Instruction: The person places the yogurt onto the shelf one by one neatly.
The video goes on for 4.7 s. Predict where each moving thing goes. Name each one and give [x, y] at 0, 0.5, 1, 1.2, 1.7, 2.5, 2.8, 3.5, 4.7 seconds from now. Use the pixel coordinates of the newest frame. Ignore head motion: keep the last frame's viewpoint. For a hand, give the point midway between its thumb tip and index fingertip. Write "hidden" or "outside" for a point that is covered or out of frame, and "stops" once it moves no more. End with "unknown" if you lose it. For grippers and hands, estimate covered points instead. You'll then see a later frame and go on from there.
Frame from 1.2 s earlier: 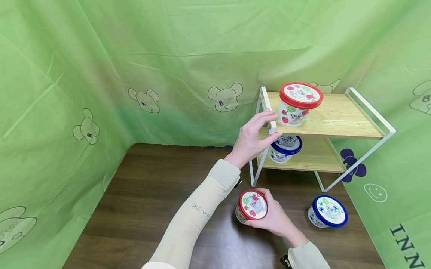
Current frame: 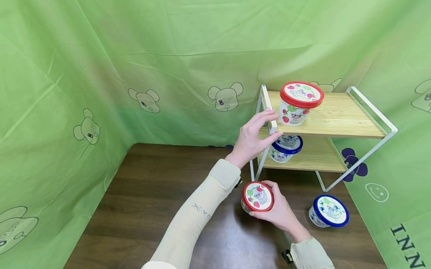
red-lidded strawberry yogurt cup: [257, 197] [259, 193] [263, 189] [265, 187] [269, 185] [275, 182] [282, 179] [291, 174] [311, 163]
right hand: [262, 198] [264, 194] [269, 191] [272, 188] [276, 186] [283, 181] [289, 178] [300, 173] [323, 163]

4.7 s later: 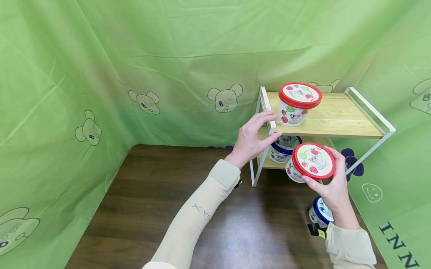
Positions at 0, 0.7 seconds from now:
red-lidded strawberry yogurt cup: [310, 163] [320, 158]
right hand: [322, 163] [332, 157]

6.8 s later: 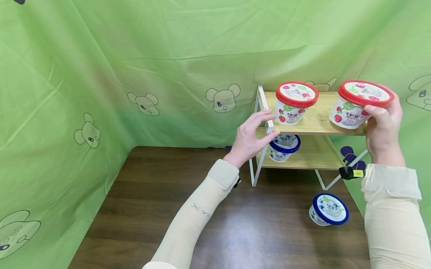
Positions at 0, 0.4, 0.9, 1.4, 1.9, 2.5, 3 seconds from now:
right hand: [378, 95] [376, 92] [369, 93] [370, 94] [374, 92] [391, 87] [393, 89]

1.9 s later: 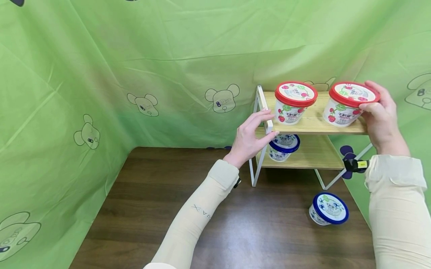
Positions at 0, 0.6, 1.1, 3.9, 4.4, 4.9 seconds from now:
right hand: [371, 91] [387, 86] [390, 89] [389, 130] [382, 143] [380, 152]

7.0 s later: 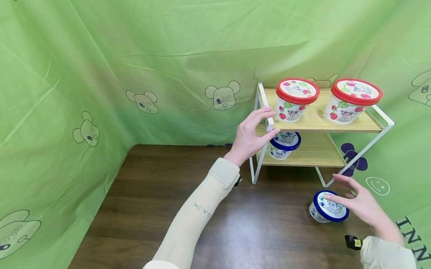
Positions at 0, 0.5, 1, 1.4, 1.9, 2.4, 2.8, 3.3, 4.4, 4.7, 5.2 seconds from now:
blue-lidded blueberry yogurt cup: [329, 207] [329, 207] [326, 206] [326, 204] [326, 205] [327, 201] [326, 198] [327, 193] [332, 184] [333, 181] [335, 179]
right hand: [338, 185] [332, 198] [329, 200] [330, 203] [332, 205] [333, 201] [333, 195] [335, 186] [341, 180] [342, 178] [343, 175]

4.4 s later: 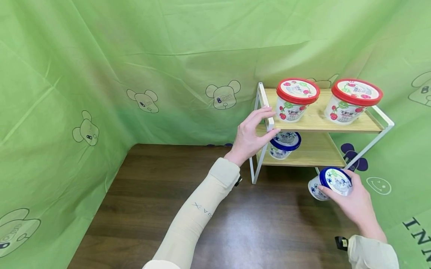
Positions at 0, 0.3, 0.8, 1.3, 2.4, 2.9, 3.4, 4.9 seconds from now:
blue-lidded blueberry yogurt cup: [331, 184] [333, 182] [335, 179] [337, 173] [334, 159] [334, 152] [332, 149] [326, 146]
right hand: [340, 180] [342, 178] [342, 175] [348, 172] [344, 154] [345, 150] [344, 144] [337, 139]

